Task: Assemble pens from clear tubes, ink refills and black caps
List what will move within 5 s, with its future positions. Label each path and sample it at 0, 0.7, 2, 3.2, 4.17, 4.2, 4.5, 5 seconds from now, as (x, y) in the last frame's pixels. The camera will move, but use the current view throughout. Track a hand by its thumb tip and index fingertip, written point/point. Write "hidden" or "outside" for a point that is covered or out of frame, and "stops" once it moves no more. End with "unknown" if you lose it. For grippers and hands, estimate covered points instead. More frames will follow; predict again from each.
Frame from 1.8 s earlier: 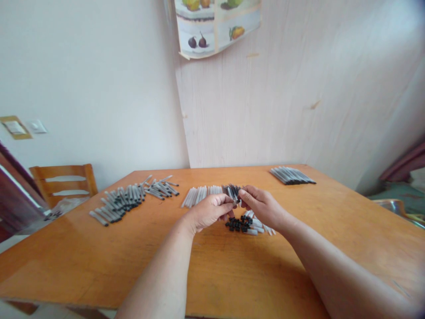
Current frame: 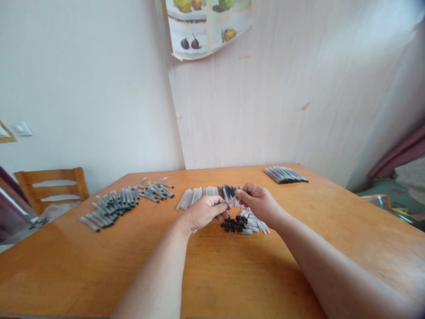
clear pen with black end: (227, 204) (228, 204) (217, 197) (211, 189) (212, 187) stops
clear pen cap: hidden hidden hidden (229, 209) (227, 197) (227, 196) stops
left hand: (230, 206)/(230, 211) (231, 207)/(229, 207) (223, 196)/(222, 197) (212, 184)/(208, 186) (216, 184)/(211, 186) stops
right hand: (236, 191)/(241, 200) (238, 190)/(242, 200) (257, 234)/(259, 231) (229, 212)/(230, 211) (230, 200)/(230, 203) (231, 200)/(230, 203) (232, 198)/(230, 201) (233, 197)/(232, 201)

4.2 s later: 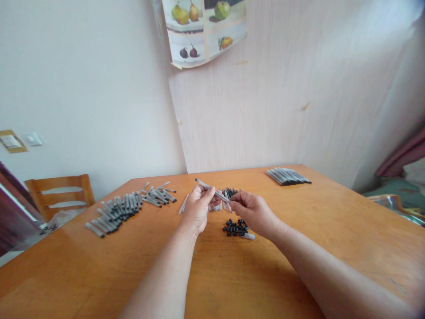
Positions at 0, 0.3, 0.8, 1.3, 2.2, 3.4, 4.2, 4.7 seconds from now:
clear pen with black end: (212, 191) (213, 191) (214, 191) (213, 191) (230, 200) (274, 175) (274, 177) (271, 176)
left hand: (217, 188)/(212, 190) (218, 187)/(212, 190) (219, 188)/(214, 190) (214, 186)/(213, 188) (222, 201)/(225, 197) (192, 193)/(187, 188) (193, 193)/(189, 190) (180, 194)/(179, 190)
right hand: (232, 204)/(231, 206) (233, 202)/(232, 205) (234, 201)/(233, 205) (236, 195)/(236, 202) (238, 203)/(240, 208) (279, 178)/(279, 181) (281, 183)/(280, 185) (275, 178)/(277, 182)

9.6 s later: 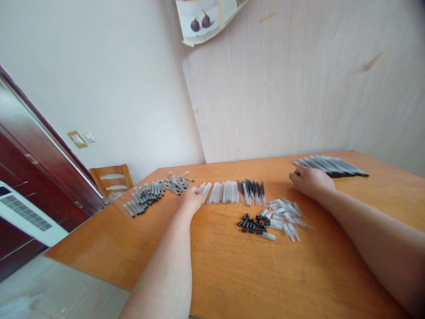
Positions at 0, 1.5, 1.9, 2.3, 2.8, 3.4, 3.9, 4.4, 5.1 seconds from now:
clear pen tube: hidden hidden hidden hidden (203, 192) (200, 191) (202, 183) (205, 172) (209, 173)
left hand: (203, 194)/(201, 196) (222, 197)/(226, 192) (217, 192)/(221, 189) (209, 192)/(212, 189) (202, 190)/(202, 191) (203, 197)/(200, 197) unknown
right hand: (290, 174)/(295, 179) (274, 175)/(276, 178) stops

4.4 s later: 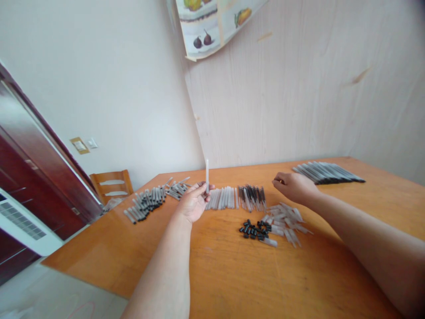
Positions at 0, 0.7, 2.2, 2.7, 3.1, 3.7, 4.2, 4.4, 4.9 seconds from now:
clear pen tube: (207, 178) (211, 178) (205, 179) (202, 179) (221, 195) (229, 205) stops
black ink refill: hidden hidden (264, 196) (260, 173) (255, 171) (250, 176) (249, 178) stops
left hand: (208, 186)/(207, 185) (210, 187)/(208, 182) (211, 183)/(209, 175) (209, 180)/(207, 176) (222, 185)/(226, 181) (235, 195)/(241, 193) (238, 197)/(243, 197) (239, 198)/(244, 198) (239, 200)/(244, 201)
right hand: (275, 182)/(277, 185) (275, 183)/(277, 185) (266, 199)/(270, 203) (269, 179)/(267, 177) (271, 158)/(266, 159) (265, 160)/(263, 159) (262, 162)/(259, 162) (261, 163)/(260, 162) (257, 164)/(264, 163)

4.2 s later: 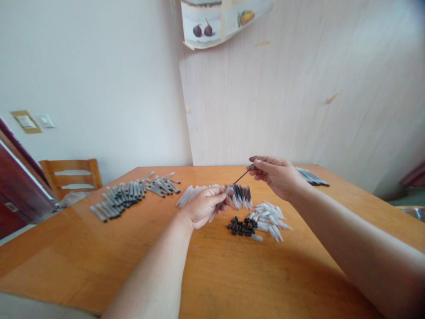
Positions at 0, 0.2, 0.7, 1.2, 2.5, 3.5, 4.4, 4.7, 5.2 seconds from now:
black ink refill: (241, 176) (241, 177) (241, 179) (228, 194) (219, 206) (219, 205) (217, 200) (218, 203) (220, 202)
small black end cap: hidden hidden hidden hidden (251, 223) hidden (232, 189) (237, 183) (234, 185)
right hand: (255, 162)/(251, 161) (254, 163)/(251, 162) (251, 163)/(256, 163) (238, 177)/(240, 181) (263, 224)/(259, 224) (247, 206)/(246, 206) (236, 194)/(234, 193) (240, 182)/(241, 180) (236, 188)/(236, 185)

